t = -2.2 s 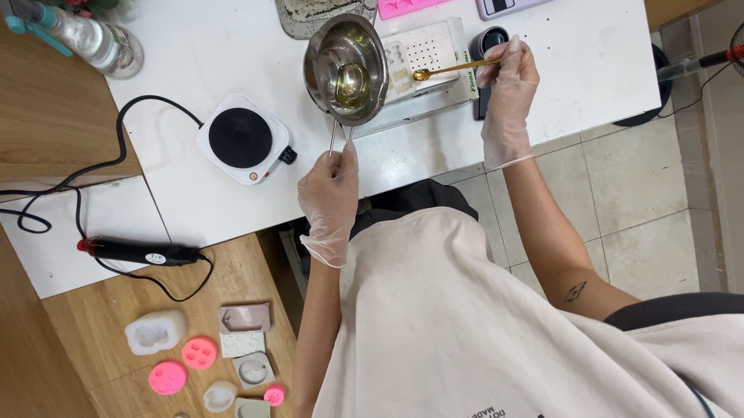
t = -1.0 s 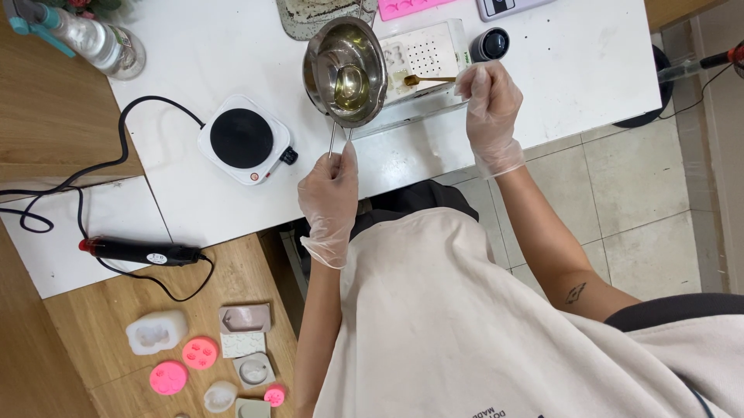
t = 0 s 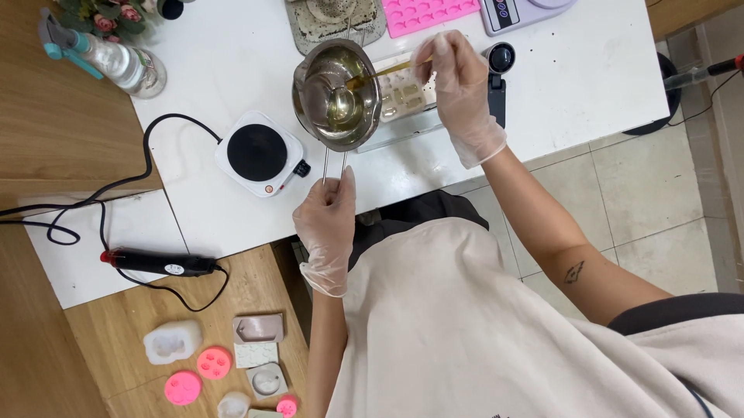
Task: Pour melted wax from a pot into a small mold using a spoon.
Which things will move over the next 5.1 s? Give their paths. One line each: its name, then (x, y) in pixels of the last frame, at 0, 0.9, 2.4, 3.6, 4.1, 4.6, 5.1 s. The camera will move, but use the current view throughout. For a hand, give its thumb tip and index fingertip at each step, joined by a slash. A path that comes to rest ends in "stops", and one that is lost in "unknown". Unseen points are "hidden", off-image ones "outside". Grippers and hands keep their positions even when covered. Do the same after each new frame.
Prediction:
stainless steel melting pot: (336, 96) (340, 79) (326, 91) (328, 87) (344, 78) (348, 80) (333, 82)
long gold spoon: (388, 71) (405, 62) (425, 61) (424, 49) (392, 68) (414, 60) (428, 62)
left hand: (348, 175)/(346, 199) (348, 154)/(346, 176) (339, 161)/(340, 182) (341, 159)/(340, 182) (353, 155)/(349, 182) (354, 153)/(351, 179) (343, 154)/(341, 178)
right hand: (435, 44)/(424, 61) (447, 22)/(432, 44) (466, 33)/(453, 47) (471, 15)/(454, 33) (429, 34)/(415, 50) (464, 25)/(447, 42) (474, 31)/(460, 44)

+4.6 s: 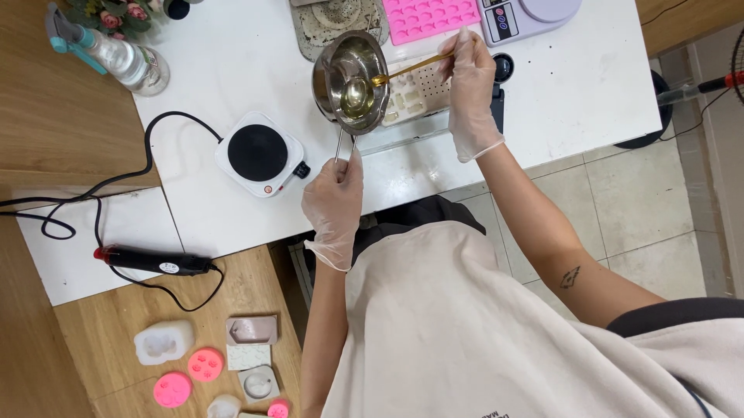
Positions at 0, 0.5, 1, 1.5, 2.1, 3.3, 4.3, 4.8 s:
stainless steel melting pot: (350, 84) (335, 85) (331, 87) (331, 88) (330, 89) (336, 76) (330, 84) (329, 85)
long gold spoon: (415, 66) (428, 69) (424, 67) (418, 70) (419, 70) (398, 70) (416, 73) (409, 70)
left hand: (354, 157)/(351, 182) (343, 157)/(341, 181) (341, 158)/(339, 184) (339, 159)/(337, 185) (340, 160)/(338, 186) (345, 150)/(344, 173) (341, 153)/(339, 180) (339, 155)/(338, 179)
right hand: (465, 33)/(448, 49) (475, 40)/(460, 52) (465, 42)/(452, 52) (445, 52)/(436, 66) (445, 54)/(438, 67) (440, 37)/(424, 54) (457, 42)/(442, 56) (436, 48)/(427, 62)

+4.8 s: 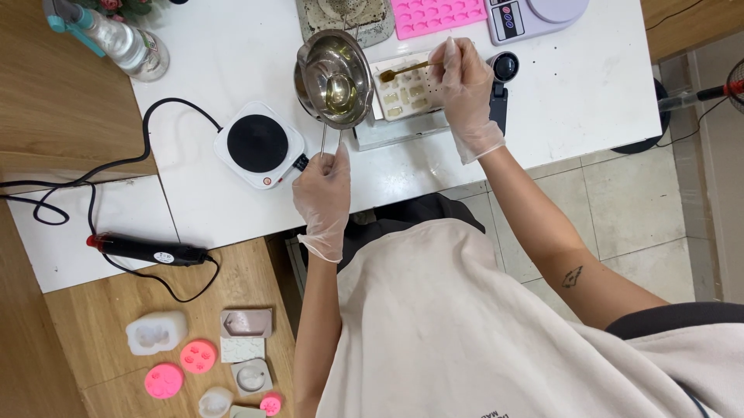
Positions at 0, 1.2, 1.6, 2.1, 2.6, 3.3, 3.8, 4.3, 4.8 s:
stainless steel melting pot: (334, 80) (344, 75) (343, 73) (335, 78) (333, 79) (332, 81) (331, 82) (330, 80) (356, 69)
long gold spoon: (415, 67) (384, 72) (388, 71) (417, 60) (420, 63) (412, 65) (405, 72) (415, 57) (399, 71)
left hand: (342, 151)/(340, 175) (351, 152)/(347, 178) (350, 148)/(346, 177) (343, 149)/(341, 172) (342, 149)/(341, 173) (340, 150)/(339, 174) (340, 152)/(338, 175) (340, 151)/(338, 177) (359, 148)/(354, 176)
right hand: (444, 45)/(434, 59) (413, 46)/(402, 61) (429, 37)/(414, 53) (463, 32)/(446, 46) (465, 36)/(448, 48) (438, 46)/(430, 57) (419, 63)/(418, 69) (452, 35)/(438, 50) (439, 37)/(423, 54)

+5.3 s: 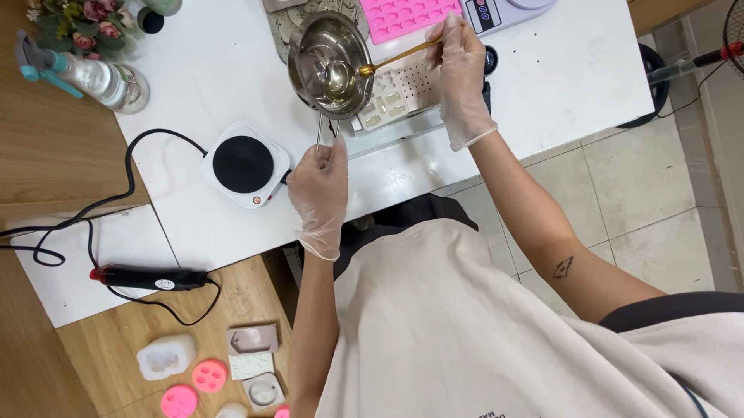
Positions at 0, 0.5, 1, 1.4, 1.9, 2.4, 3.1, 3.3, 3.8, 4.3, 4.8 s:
long gold spoon: (405, 55) (419, 60) (416, 62) (401, 70) (402, 48) (379, 69) (416, 60) (417, 62) (413, 62) (408, 62) (389, 61)
right hand: (451, 19)/(435, 36) (466, 27)/(449, 41) (454, 33)/(440, 49) (417, 61)/(415, 70) (455, 19)/(434, 34) (418, 36)/(406, 50) (464, 31)/(447, 46) (464, 34)/(447, 48) (450, 38)/(438, 51) (439, 40)/(429, 54) (435, 33)/(418, 48)

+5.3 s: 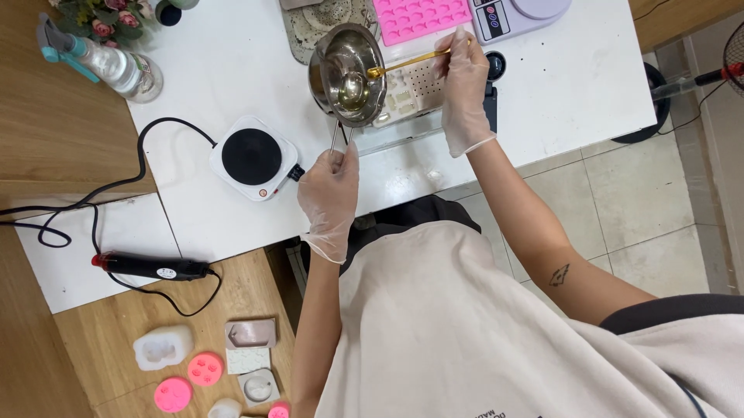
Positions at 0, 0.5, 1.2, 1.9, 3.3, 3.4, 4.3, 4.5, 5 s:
long gold spoon: (413, 60) (431, 67) (414, 74) (418, 58) (426, 66) (426, 65) (417, 67) (399, 77) (413, 67)
right hand: (460, 31)/(442, 50) (481, 40)/(462, 54) (438, 70)/(432, 80) (466, 36)/(450, 46) (473, 43)/(456, 55) (470, 45)/(454, 56) (463, 44)/(447, 58) (436, 53)/(422, 69) (459, 37)/(440, 56)

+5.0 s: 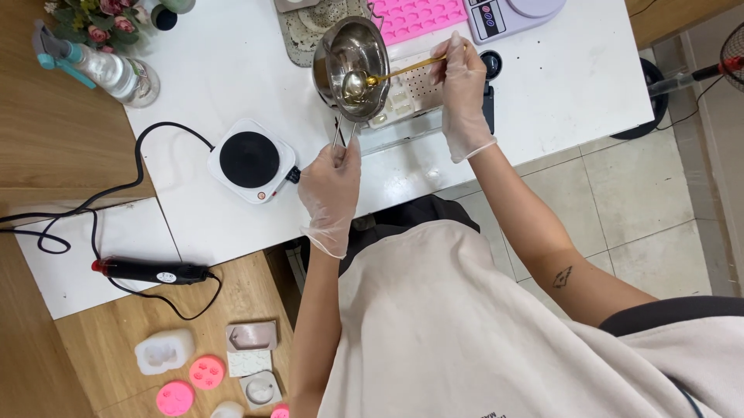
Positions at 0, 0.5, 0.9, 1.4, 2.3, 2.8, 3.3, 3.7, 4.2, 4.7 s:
long gold spoon: (410, 69) (432, 60) (429, 60) (418, 71) (401, 77) (425, 67) (433, 68) (432, 66) (423, 70) (420, 71)
right hand: (455, 38)/(437, 57) (485, 31)/(463, 50) (474, 35)/(458, 47) (438, 60)/(433, 71) (435, 50)/(421, 66) (470, 41)/(452, 58) (483, 43)/(463, 57) (476, 41)/(461, 53) (446, 56)/(440, 66) (442, 61)/(436, 72)

